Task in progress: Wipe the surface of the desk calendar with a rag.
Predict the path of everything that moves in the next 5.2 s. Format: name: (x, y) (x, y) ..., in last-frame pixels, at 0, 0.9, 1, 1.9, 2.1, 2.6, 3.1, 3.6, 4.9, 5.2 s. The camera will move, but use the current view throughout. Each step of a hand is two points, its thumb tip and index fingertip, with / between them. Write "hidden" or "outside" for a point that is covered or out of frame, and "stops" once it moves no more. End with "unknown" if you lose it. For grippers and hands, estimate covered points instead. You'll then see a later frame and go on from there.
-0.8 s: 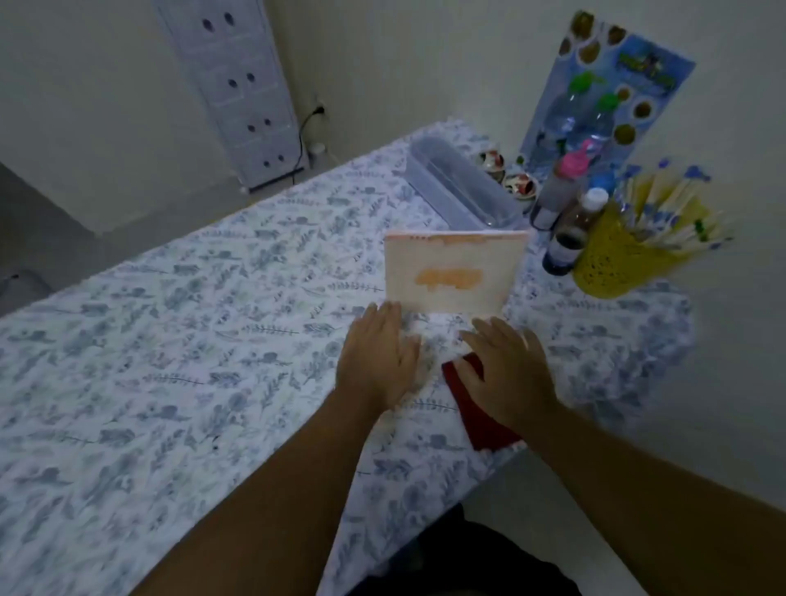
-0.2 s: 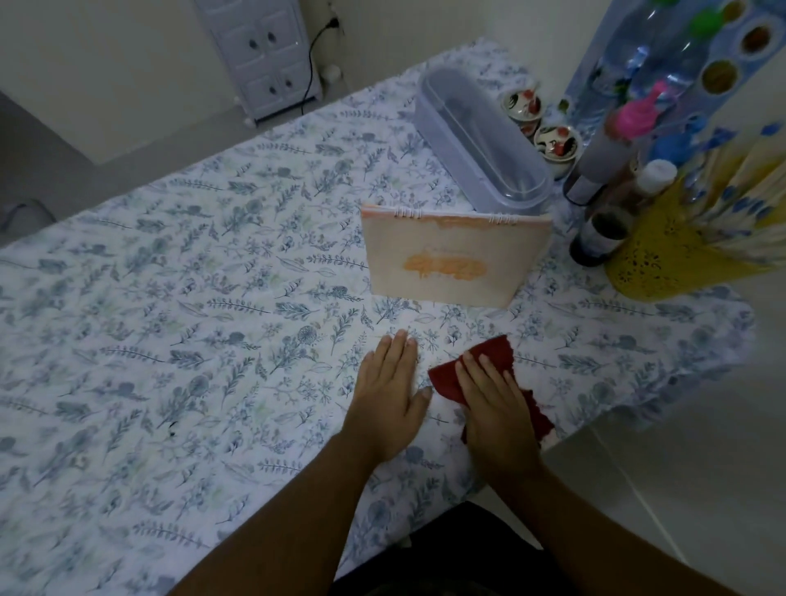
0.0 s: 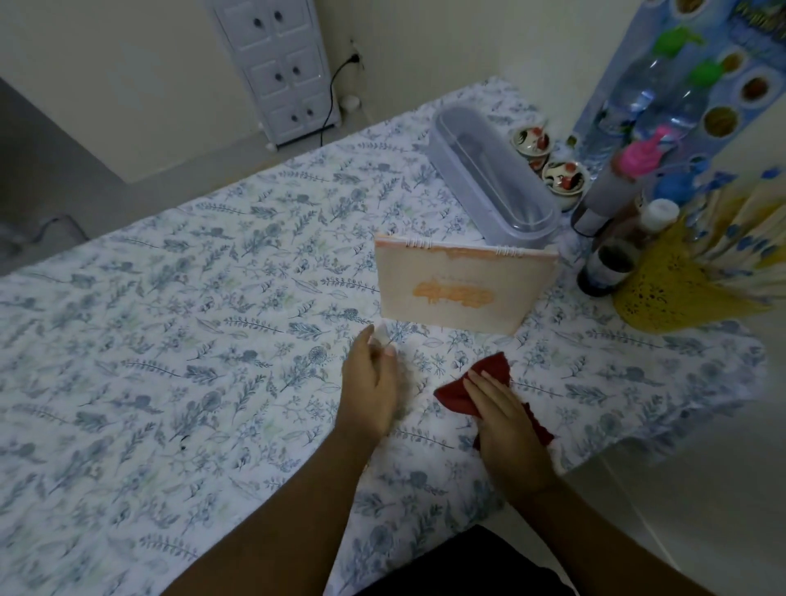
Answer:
cream and orange desk calendar: (458, 288) (350, 316) (311, 340) (290, 374) (293, 373) (294, 370) (289, 371) (291, 370) (285, 374) (283, 374)
dark red rag: (491, 401) (372, 333) (336, 342) (312, 356) (315, 384) (288, 369) (287, 402) (274, 380) (277, 398) (299, 405)
left hand: (393, 345)/(378, 323) (252, 307)/(267, 322) (213, 328)/(229, 350) (232, 395)/(208, 366) (232, 395)/(209, 366) (231, 394)/(209, 365) (228, 395)/(207, 366) (225, 394)/(209, 365) (219, 398)/(209, 367) (228, 393)/(209, 365)
right hand: (487, 411)/(475, 376) (374, 351)/(367, 314) (344, 357)/(339, 321) (295, 375)/(295, 338) (294, 390)/(290, 354) (268, 384)/(264, 346) (269, 421)/(261, 383) (252, 398)/(244, 362) (258, 412)/(251, 374) (283, 429)/(278, 386)

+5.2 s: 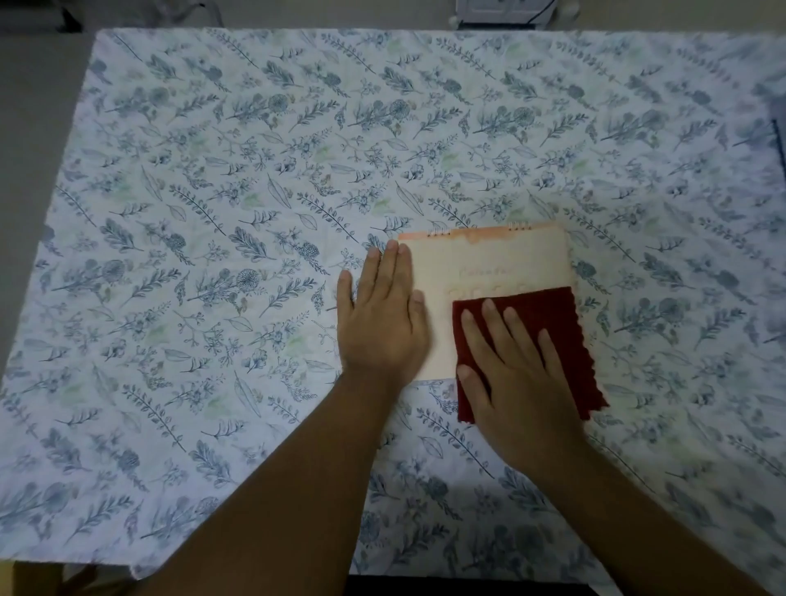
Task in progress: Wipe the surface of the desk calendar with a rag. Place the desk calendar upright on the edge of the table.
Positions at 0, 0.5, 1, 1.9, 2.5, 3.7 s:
cream and orange desk calendar: (486, 301) (487, 302) (488, 302) (502, 306) (499, 303) outside
dark red rag: (526, 356) (554, 352) (583, 337) outside outside hidden
left hand: (411, 290)/(396, 246) (412, 290)/(395, 243) (413, 290)/(400, 242) (658, 436)/(658, 372) (447, 308)/(405, 291) outside
right hand: (468, 366)/(474, 312) (483, 348)/(502, 292) (534, 338)/(529, 299) (695, 465)/(727, 423) (574, 321)/(588, 294) outside

